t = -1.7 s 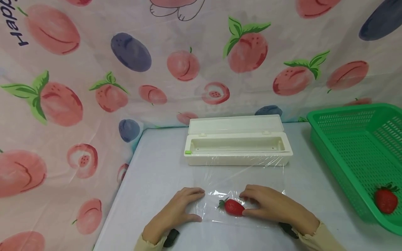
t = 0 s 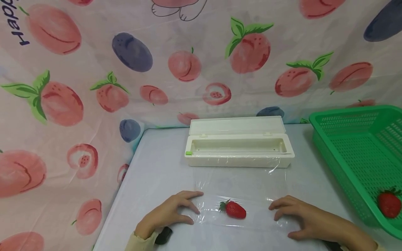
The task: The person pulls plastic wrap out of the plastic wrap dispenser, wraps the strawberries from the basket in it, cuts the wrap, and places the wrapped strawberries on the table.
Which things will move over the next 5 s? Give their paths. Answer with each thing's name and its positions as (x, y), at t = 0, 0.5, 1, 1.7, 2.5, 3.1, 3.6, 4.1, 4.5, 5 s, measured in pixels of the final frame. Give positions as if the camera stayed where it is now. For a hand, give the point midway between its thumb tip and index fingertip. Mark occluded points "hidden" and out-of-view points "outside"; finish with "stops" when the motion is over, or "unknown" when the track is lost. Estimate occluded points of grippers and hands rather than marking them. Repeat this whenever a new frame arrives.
red strawberry with green leaves: (235, 209) (235, 209) (235, 209) (235, 209) (235, 206) (235, 203) (236, 200) (240, 196) (239, 195) (239, 192)
clear plastic wrap sheet: (241, 195) (241, 195) (241, 195) (242, 195) (241, 194) (241, 190) (241, 188) (241, 187) stops
left hand: (198, 219) (197, 221) (196, 218) (197, 216) (197, 214) (197, 208) (198, 198) (198, 192) (198, 190) (199, 184)
right hand: (281, 229) (283, 228) (285, 229) (286, 229) (287, 224) (285, 214) (285, 204) (284, 196) (282, 194) (279, 188)

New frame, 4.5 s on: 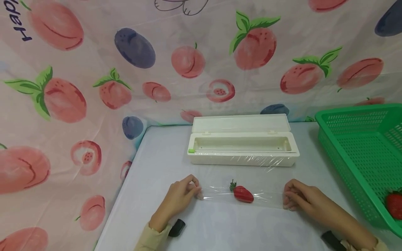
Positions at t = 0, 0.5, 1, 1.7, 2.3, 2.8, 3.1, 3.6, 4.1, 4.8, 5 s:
red strawberry with green leaves: (242, 194) (242, 191) (242, 188) stops
left hand: (201, 188) (202, 182) (203, 179) (201, 180) (201, 178) (200, 179) (200, 180) (199, 180) (203, 180) stops
right hand: (286, 194) (283, 187) (281, 183) (279, 182) (281, 183) (281, 181) (282, 181) (283, 184) (279, 183) stops

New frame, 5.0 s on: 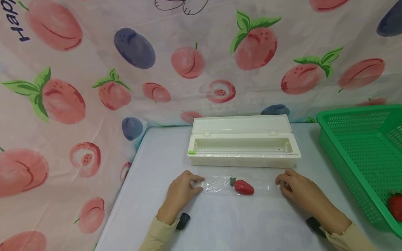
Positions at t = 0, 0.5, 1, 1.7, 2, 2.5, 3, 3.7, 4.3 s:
right hand: (279, 187) (282, 190) (280, 190) (279, 190) (279, 189) (279, 188) (281, 185) (281, 181) (283, 178)

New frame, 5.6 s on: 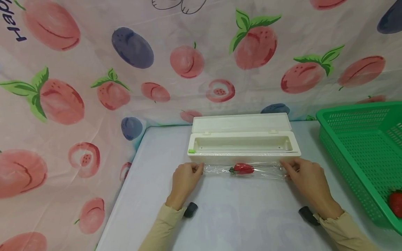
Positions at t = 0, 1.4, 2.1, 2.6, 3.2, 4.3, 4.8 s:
clear plastic wrap sheet: (245, 168) (245, 168) (245, 169) (246, 168) (245, 168) (254, 167) (254, 167)
left hand: (204, 170) (204, 166) (203, 168) (204, 167) (197, 163) (199, 150) (199, 150)
right hand: (284, 166) (284, 168) (283, 168) (284, 165) (288, 158) (222, 157) (199, 154)

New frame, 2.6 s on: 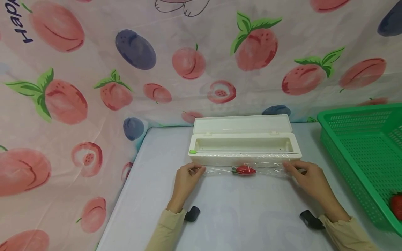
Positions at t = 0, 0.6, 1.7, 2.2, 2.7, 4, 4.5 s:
clear plastic wrap sheet: (246, 169) (246, 168) (254, 167) stops
small green cutter slider: (193, 152) (193, 152) (193, 152) (193, 152) (193, 152) (199, 153) (209, 152)
left hand: (205, 168) (198, 164) (200, 150) stops
right hand: (285, 166) (289, 160) (223, 158) (200, 154) (193, 152) (201, 153) (212, 153)

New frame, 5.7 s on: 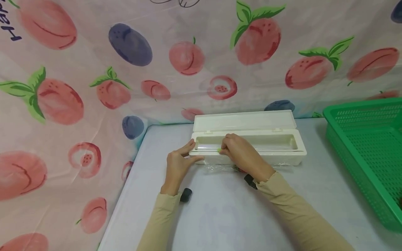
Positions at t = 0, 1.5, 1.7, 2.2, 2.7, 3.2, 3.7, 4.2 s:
small green cutter slider: (220, 150) (272, 150) (279, 150) (292, 150) (298, 149) stops
right hand: (222, 152) (274, 152) (282, 152) (295, 152) (301, 152) (302, 151) (292, 150) (261, 168)

